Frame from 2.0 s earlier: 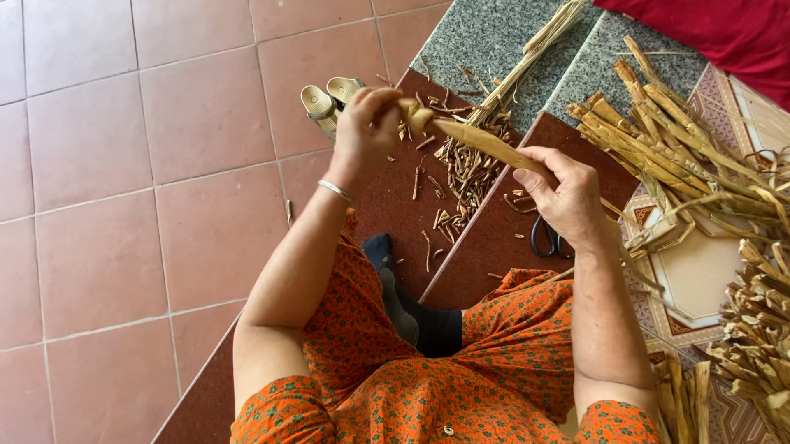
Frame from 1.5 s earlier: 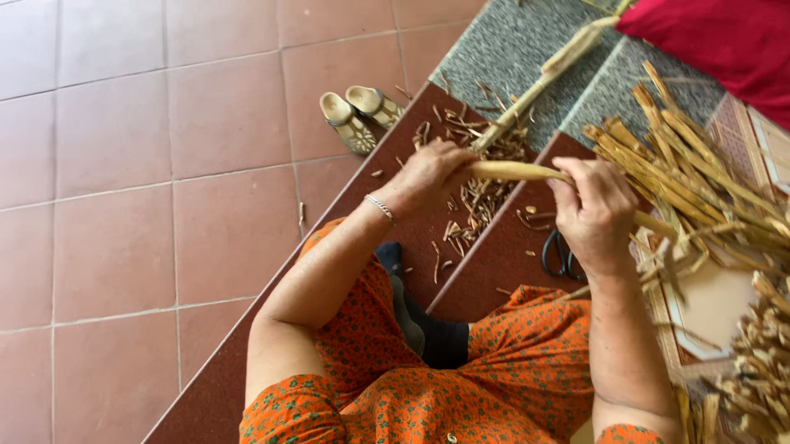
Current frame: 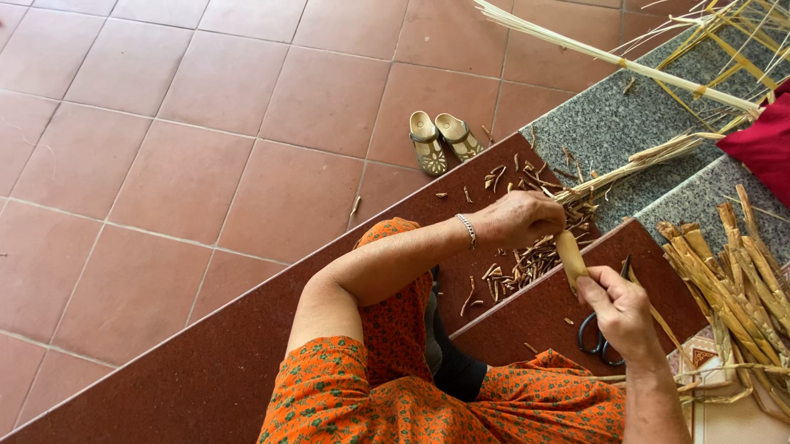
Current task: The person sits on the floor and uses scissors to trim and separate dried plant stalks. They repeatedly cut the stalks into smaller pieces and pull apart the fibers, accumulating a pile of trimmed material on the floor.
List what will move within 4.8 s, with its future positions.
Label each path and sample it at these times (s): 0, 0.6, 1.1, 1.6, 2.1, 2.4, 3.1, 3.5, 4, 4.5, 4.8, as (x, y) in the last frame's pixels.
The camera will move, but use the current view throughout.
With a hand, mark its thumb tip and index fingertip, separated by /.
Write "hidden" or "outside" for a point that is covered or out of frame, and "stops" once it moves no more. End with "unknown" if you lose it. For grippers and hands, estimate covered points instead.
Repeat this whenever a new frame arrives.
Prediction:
long dried plant stalk: (569, 253) (568, 247) (574, 237) (582, 233) (582, 229) (602, 220) (590, 232) (588, 239) (589, 235) (583, 226) (581, 226)
left hand: (564, 235)/(560, 232) (574, 223)/(579, 219) (574, 222)/(582, 217) (575, 235)/(585, 219) (572, 223)/(572, 217) (559, 194)/(574, 167) (555, 225)/(559, 216) (560, 220)/(560, 214) (567, 217)/(568, 214) (573, 203)/(582, 199) (578, 201)/(589, 203)
right hand: (590, 272)/(587, 274) (566, 265)/(572, 265) (568, 246)/(594, 215) (582, 235)/(604, 216) (581, 233)/(594, 226) (616, 253)/(630, 241) (626, 249)/(632, 242) (613, 262)/(613, 260) (604, 253)/(619, 249) (593, 249)/(596, 252) (578, 246)/(592, 248)

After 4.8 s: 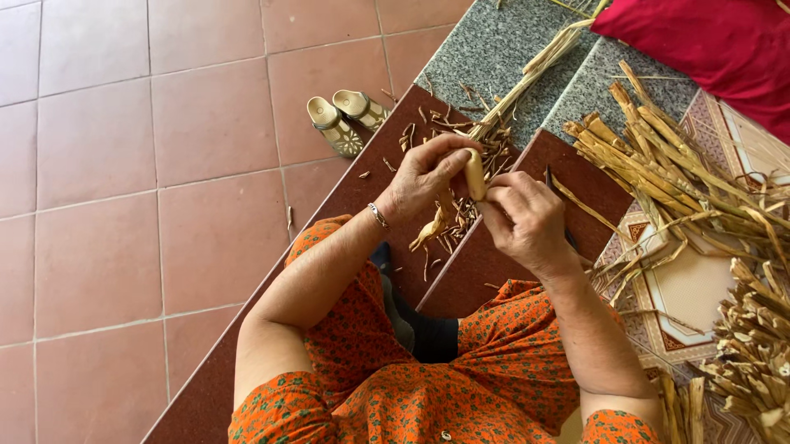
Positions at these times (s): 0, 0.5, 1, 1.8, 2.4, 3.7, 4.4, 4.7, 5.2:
long dried plant stalk: (475, 176) (464, 173) (468, 166) (473, 176) (474, 171) (429, 163) (374, 199) (359, 216) (344, 217)
left hand: (464, 155)/(477, 151) (464, 160)/(472, 153) (468, 165)/(473, 161) (470, 168)/(478, 160) (470, 166)/(477, 160) (378, 104)/(370, 72) (285, 66)/(290, 69) (265, 70)/(276, 73) (256, 81)/(260, 91)
right hand: (480, 197)/(490, 194) (479, 190)/(469, 157) (469, 183)/(466, 162) (467, 190)/(471, 167) (468, 179)/(479, 178) (486, 237)/(493, 227) (429, 284)/(438, 288) (416, 306)/(419, 315) (401, 319)/(395, 318)

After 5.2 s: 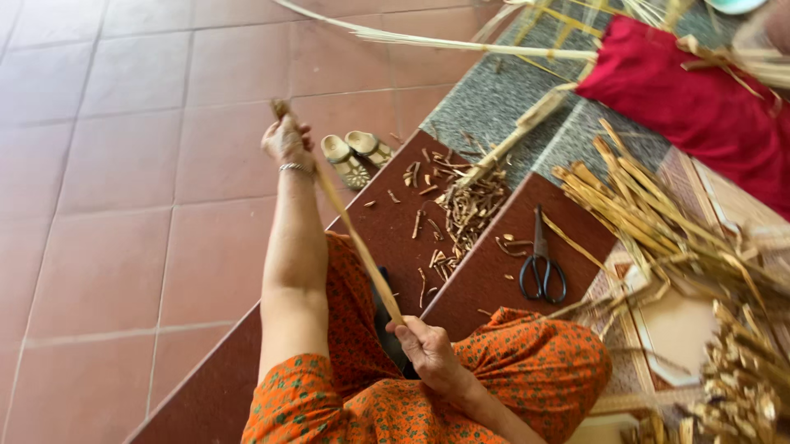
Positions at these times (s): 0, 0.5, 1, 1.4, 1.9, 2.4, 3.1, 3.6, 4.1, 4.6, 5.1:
black-handled scissors: (541, 259) (541, 259) (540, 262) (543, 259) (537, 258) (540, 245) (496, 222) (492, 224) (521, 257) (520, 275) (520, 275)
long dried plant stalk: (352, 232) (314, 173) (398, 216) (426, 221) (441, 225) (432, 221) (446, 234) (445, 233) (420, 207) (431, 207) (442, 231)
thin dried plant stalk: (578, 248) (578, 248) (578, 248) (578, 248) (578, 248) (578, 248) (578, 248) (578, 248) (578, 248) (579, 245) (546, 210)
left hand: (288, 105)/(290, 114) (224, 66)/(231, 81) (413, 129)/(419, 130) (447, 144)/(454, 143) (462, 146)/(464, 140) (471, 160)/(472, 156) (481, 178)/(483, 176) (477, 177)/(478, 180) (438, 119)/(441, 123) (456, 133)/(456, 146) (475, 174)/(484, 174)
right hand: (397, 330)/(391, 329) (490, 297)/(495, 289) (523, 304)/(525, 285) (528, 297)/(532, 274) (530, 290)/(547, 271) (529, 259)/(543, 249) (481, 251)/(497, 214) (475, 244)/(489, 223) (516, 271)/(528, 255) (548, 246)/(552, 242) (534, 216)/(538, 218)

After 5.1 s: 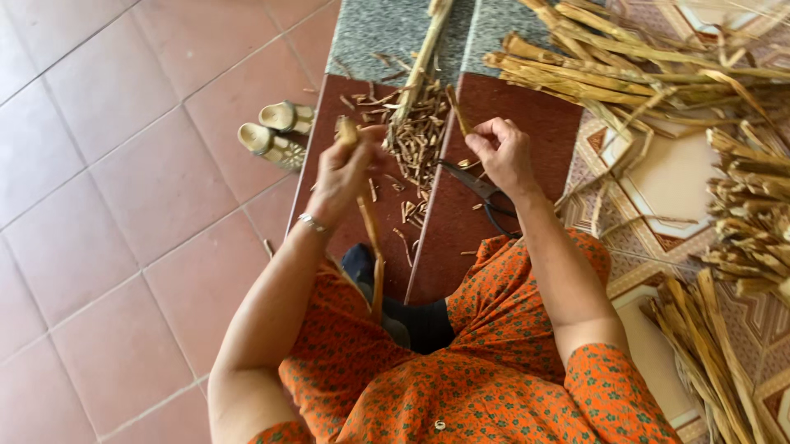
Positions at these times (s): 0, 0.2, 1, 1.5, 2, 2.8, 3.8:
long dried plant stalk: (368, 222) (383, 222) (269, 194) (271, 212) (319, 218) (319, 222) (305, 231)
thin dried plant stalk: (472, 136) (416, 162) (269, 229) (309, 232) hidden hidden hidden
wide dried plant stalk: hidden hidden hidden (571, 96) (508, 93) (331, 222) hidden
left hand: (369, 143)/(382, 133) (389, 139)/(401, 124) (142, 139)/(157, 142) (193, 132)/(191, 130) (297, 137)/(294, 128) (278, 145)/(282, 142) (278, 160)/(278, 150)
right hand: (470, 140)/(476, 138) (419, 162)/(420, 161) (322, 282)/(342, 289) (535, 112)/(541, 94) (521, 108)/(531, 104) (340, 247)/(342, 249) (488, 187)/(490, 185)

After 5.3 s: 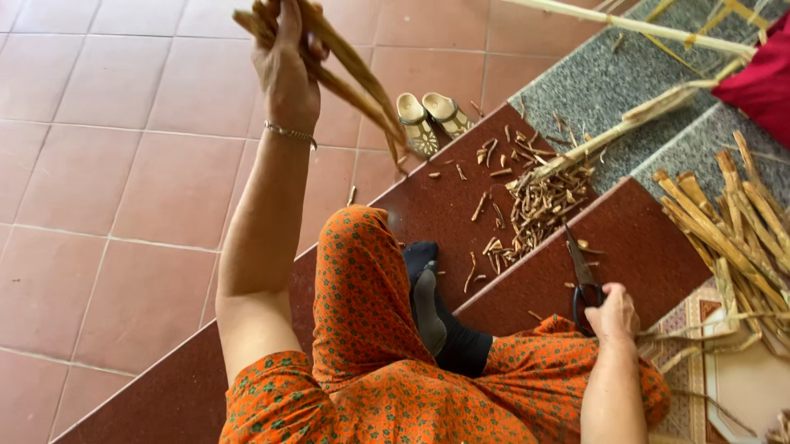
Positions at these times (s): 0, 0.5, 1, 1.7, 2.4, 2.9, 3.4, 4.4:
black-handled scissors: (584, 279) (581, 270) (516, 239) (530, 239) (559, 252) (508, 248) (516, 243) (543, 235)
long dried plant stalk: (346, 84) (393, 73) (446, 61) (442, 72) (424, 72) (392, 57) (374, 69) (338, 80)
right hand: (589, 309)/(609, 286) (568, 283)/(595, 270) (544, 263)/(496, 233) (541, 255)/(510, 236) (570, 262)/(534, 242) (541, 256)/(489, 240) (535, 245)/(496, 238) (559, 236)/(524, 236)

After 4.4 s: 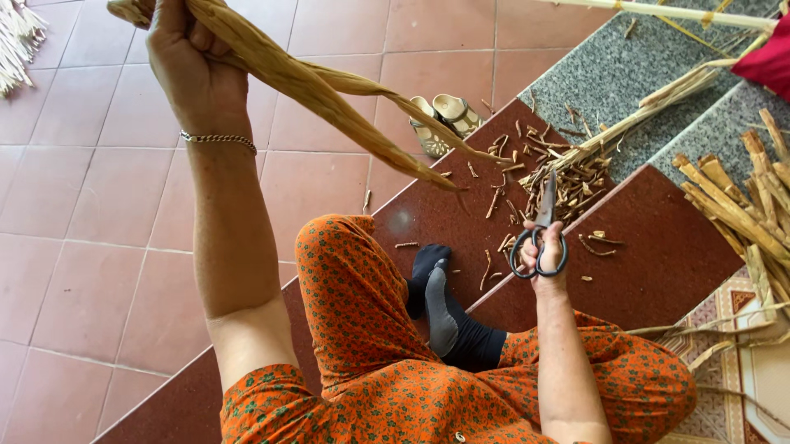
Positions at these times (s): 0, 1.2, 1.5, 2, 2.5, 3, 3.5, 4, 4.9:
black-handled scissors: (543, 226) (531, 210) (525, 215) (519, 221) (519, 226) (518, 225) (537, 218) (588, 222) (534, 226)
long dried plant stalk: (315, 89) (326, 75) (415, 164) (458, 204) (464, 209) (461, 209) (459, 210) (468, 169) (469, 181)
left hand: outside/(177, 12) outside/(273, 11) (427, 106)/(425, 109) (497, 175)/(496, 174) (503, 182)/(504, 184) (498, 176)/(502, 179) (493, 168)/(498, 174) (503, 164)/(504, 164) (500, 186)/(494, 185)
right hand: (559, 226)/(524, 228) (524, 237)/(522, 210) (513, 239)/(518, 202) (504, 240)/(520, 205) (501, 241)/(519, 217) (500, 246)/(526, 212) (518, 235)/(535, 219) (574, 236)/(576, 221) (528, 246)/(526, 222)

